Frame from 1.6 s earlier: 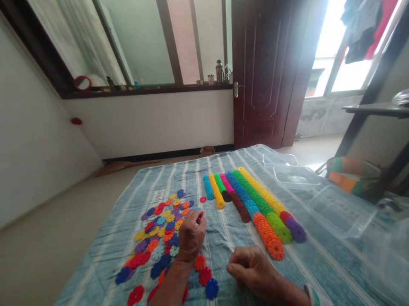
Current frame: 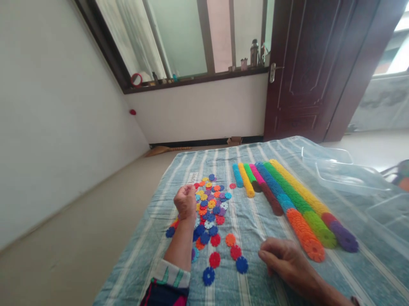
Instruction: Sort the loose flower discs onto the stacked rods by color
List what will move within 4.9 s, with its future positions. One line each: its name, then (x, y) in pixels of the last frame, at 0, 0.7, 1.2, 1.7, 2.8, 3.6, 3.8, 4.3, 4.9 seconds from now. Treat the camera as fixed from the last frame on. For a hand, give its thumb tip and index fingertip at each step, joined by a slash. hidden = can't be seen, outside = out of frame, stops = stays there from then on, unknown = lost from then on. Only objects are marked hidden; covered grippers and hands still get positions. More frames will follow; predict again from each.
light blue flower disc: (228, 196) (228, 196) (228, 196) (228, 196) (228, 196) (228, 196) (228, 196) (230, 191) (240, 182)
left hand: (194, 187)/(193, 186) (205, 195)/(208, 192) (190, 194)/(193, 194) (195, 198)/(198, 194) (221, 197)/(220, 200) (225, 193)/(228, 194) (222, 192)/(225, 193) (225, 193)/(227, 192) (235, 183)/(239, 182)

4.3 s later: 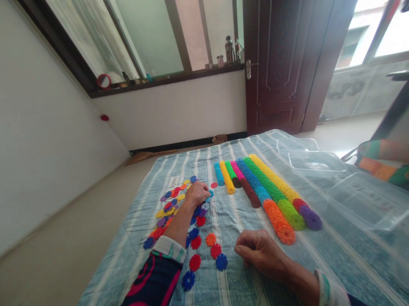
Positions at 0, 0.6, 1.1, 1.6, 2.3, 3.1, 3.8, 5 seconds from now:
light blue flower disc: (211, 193) (221, 182) (220, 181) (222, 185) (222, 185) (222, 185) hidden hidden
light blue flower disc: hidden hidden hidden (207, 202) (207, 202) (212, 193) (221, 183) (221, 186)
left hand: (207, 196)/(209, 194) (217, 184)/(220, 182) (219, 185)/(219, 184) (196, 197)/(198, 199) (184, 213)/(187, 215) (209, 194)/(212, 196) (219, 184)/(219, 182) (184, 214)/(187, 211)

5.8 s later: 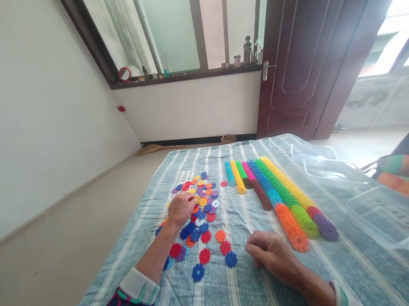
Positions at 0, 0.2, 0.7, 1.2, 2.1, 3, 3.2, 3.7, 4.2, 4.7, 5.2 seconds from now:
yellow flower disc: (197, 200) (217, 194) (243, 189) (243, 188) (243, 190) (243, 190) hidden hidden hidden hidden hidden
yellow flower disc: hidden hidden hidden hidden (205, 202) (235, 194) (244, 189) stops
left hand: (195, 200)/(196, 204) (215, 194)/(217, 199) (238, 189)/(241, 190) (239, 191)/(238, 190) (202, 198)/(203, 200) (230, 196)/(232, 200) (238, 192)/(241, 195) (238, 191)/(236, 189) (239, 190)/(239, 190) (242, 191)/(240, 192) (199, 184)/(199, 187)

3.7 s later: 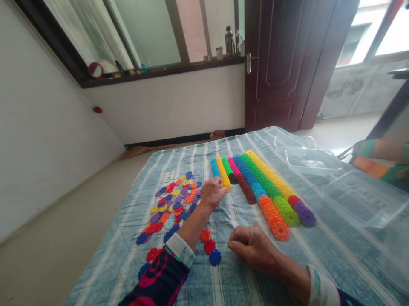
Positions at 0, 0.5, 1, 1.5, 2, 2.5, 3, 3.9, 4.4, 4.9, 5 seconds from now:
yellow flower disc: hidden hidden hidden (185, 184) (187, 184) (184, 183) (225, 191) stops
left hand: (224, 189)/(222, 187) (225, 188)/(225, 189) (228, 189)/(226, 190) (184, 186)/(185, 189) (187, 187)/(185, 187) (182, 186)/(182, 186) (223, 192)/(224, 193) (228, 191)/(224, 190) (225, 192)/(224, 192) (183, 181)/(185, 180) unknown

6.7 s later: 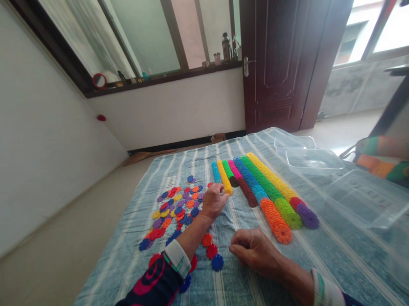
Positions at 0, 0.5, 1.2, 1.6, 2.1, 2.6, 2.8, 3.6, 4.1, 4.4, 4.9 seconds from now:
yellow flower disc: hidden hidden hidden hidden (186, 190) (196, 180) (220, 192) (230, 194) stops
left hand: (225, 195)/(225, 193) (226, 195)/(226, 191) (190, 186)/(190, 183) (191, 189)/(188, 187) (187, 192)/(187, 189) (192, 184)/(193, 184) (216, 194)/(217, 195) (228, 196)/(226, 196) (205, 196)/(205, 199) (170, 202)/(172, 204) (177, 201)/(176, 206)

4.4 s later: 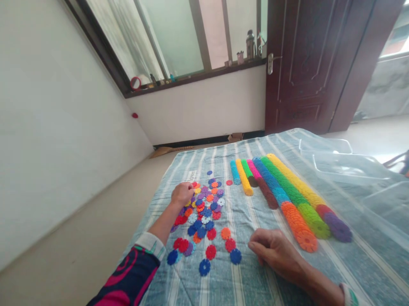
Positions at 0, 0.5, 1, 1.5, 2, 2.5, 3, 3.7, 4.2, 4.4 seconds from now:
left hand: (191, 192)/(193, 194) (197, 192)/(196, 196) (187, 189)/(189, 191) (187, 190)/(187, 187) (182, 190)/(183, 187) (181, 194)/(179, 193) (186, 200)/(183, 199) (190, 199)/(192, 198) (188, 200)/(192, 198) (192, 201)/(192, 203)

